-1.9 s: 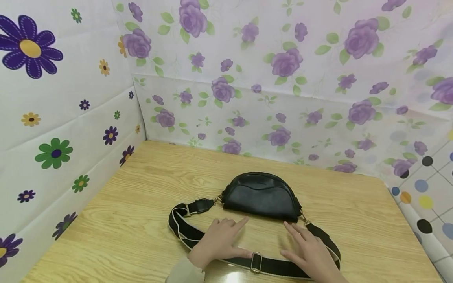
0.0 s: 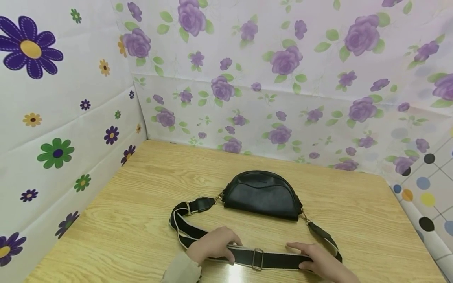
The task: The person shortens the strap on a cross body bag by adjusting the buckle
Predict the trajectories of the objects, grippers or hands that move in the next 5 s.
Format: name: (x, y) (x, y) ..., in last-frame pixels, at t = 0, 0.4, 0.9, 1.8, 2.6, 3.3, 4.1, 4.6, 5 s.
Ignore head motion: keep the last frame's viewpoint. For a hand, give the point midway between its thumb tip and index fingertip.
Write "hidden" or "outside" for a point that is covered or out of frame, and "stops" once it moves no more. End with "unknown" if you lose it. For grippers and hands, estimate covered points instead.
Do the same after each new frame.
left hand: (236, 253) (237, 248) (239, 239) (241, 235) (257, 242) (259, 237) (261, 233) stops
right hand: (287, 253) (290, 252) (288, 247) (286, 241) (283, 239) (281, 242) (275, 235) stops

